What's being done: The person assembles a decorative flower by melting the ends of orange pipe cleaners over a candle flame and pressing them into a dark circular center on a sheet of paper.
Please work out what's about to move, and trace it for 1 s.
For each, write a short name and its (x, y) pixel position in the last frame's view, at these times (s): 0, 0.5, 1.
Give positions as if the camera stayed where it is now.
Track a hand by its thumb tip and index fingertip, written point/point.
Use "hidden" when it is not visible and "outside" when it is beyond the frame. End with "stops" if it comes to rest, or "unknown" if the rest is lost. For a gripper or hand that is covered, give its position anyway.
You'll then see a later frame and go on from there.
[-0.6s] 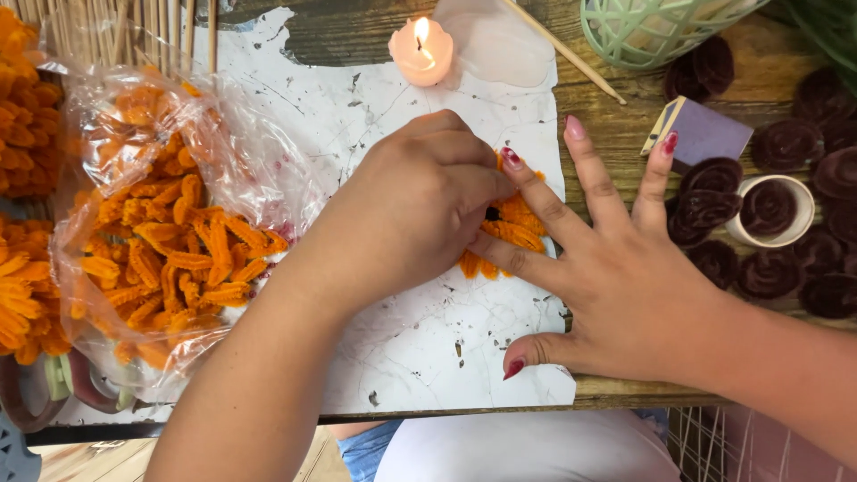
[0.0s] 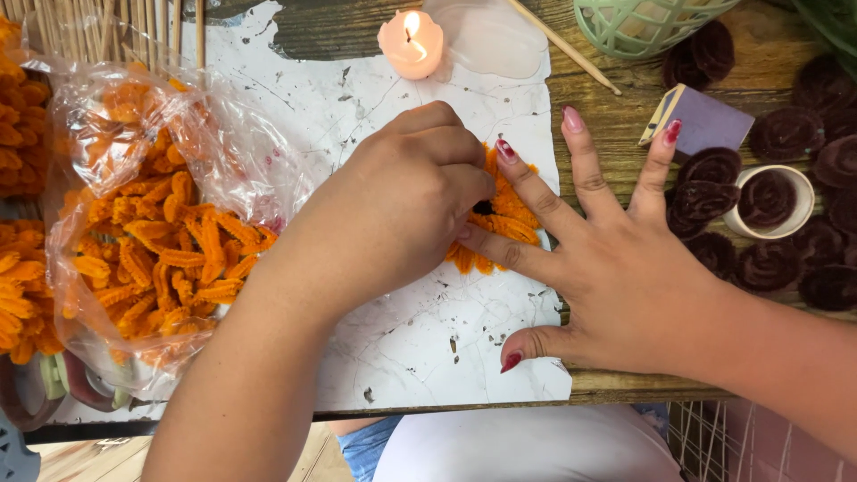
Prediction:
small translucent glue stick stub: hidden (387, 133) (340, 163)
left hand: (462, 207)/(456, 216) (364, 121)/(378, 115) (157, 148)/(150, 177)

